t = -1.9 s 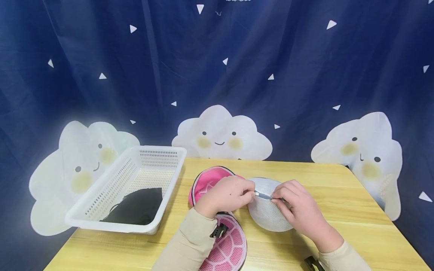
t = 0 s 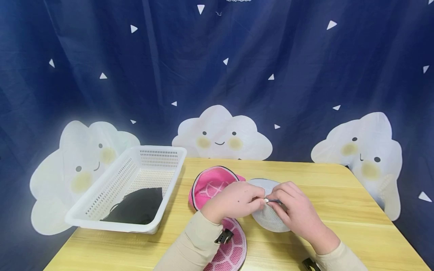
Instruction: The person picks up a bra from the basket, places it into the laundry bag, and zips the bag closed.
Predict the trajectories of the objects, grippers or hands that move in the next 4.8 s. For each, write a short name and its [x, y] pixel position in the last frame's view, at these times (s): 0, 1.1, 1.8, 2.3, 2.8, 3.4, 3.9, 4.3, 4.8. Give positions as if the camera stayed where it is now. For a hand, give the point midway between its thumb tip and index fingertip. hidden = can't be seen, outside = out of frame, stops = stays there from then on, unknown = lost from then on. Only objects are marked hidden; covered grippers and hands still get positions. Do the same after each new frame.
left hand: [257, 205] [250, 199] [250, 198] [254, 202] [258, 205] [257, 205] [255, 202] [251, 198] [252, 199]

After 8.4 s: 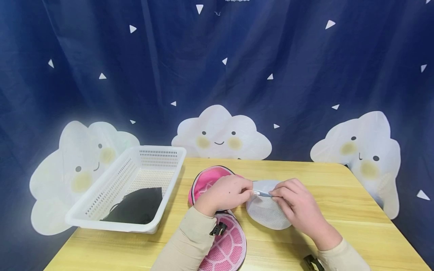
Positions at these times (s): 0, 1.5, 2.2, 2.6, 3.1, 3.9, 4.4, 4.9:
white mesh laundry bag: [269, 204] [270, 201] [275, 189] [279, 190] [279, 190] [282, 188] stops
left hand: [248, 196] [250, 194] [259, 191] [267, 200] [260, 198] [220, 195] [181, 177] [152, 188]
right hand: [271, 197] [277, 190] [288, 181] [292, 183] [289, 181] [258, 182] [246, 180] [239, 179]

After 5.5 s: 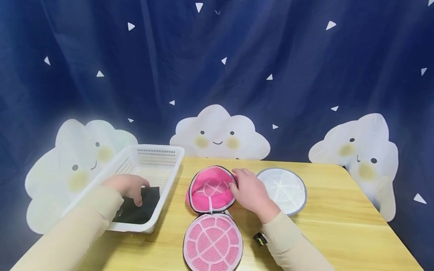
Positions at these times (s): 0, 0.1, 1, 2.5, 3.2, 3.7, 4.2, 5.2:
black bra: [138, 208] [138, 208] [135, 208] [138, 201] [138, 194] [145, 182] [154, 191] [157, 191]
left hand: [140, 197] [141, 196] [136, 201] [139, 197] [144, 179] [151, 169] [161, 180] [164, 175]

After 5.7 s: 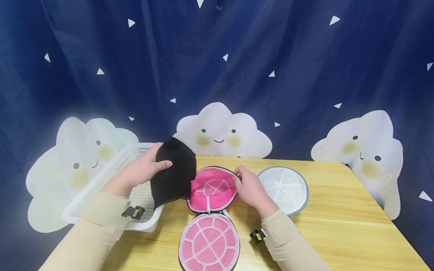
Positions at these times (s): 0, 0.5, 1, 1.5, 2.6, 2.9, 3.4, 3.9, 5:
black bra: [174, 172] [198, 158] [217, 161] [220, 168] [223, 182] [225, 183] [227, 182] stops
left hand: [169, 154] [188, 142] [207, 147] [209, 162] [217, 173] [218, 173] [219, 173] stops
right hand: [233, 177] [233, 177] [234, 177] [235, 176] [235, 174] [235, 174] [236, 173] [236, 172] [239, 169]

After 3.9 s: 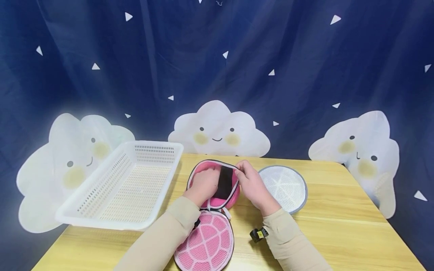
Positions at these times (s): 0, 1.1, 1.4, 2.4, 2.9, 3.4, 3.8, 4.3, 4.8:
pink mesh laundry bag: [212, 210] [214, 207] [214, 207] [219, 207] [222, 207] stops
left hand: [217, 174] [218, 176] [219, 175] [200, 171] [203, 172] [202, 172] [203, 171] [203, 179] [200, 182]
right hand: [235, 171] [238, 168] [239, 168] [241, 166] [243, 168] [244, 195] [244, 218] [237, 198] [245, 192]

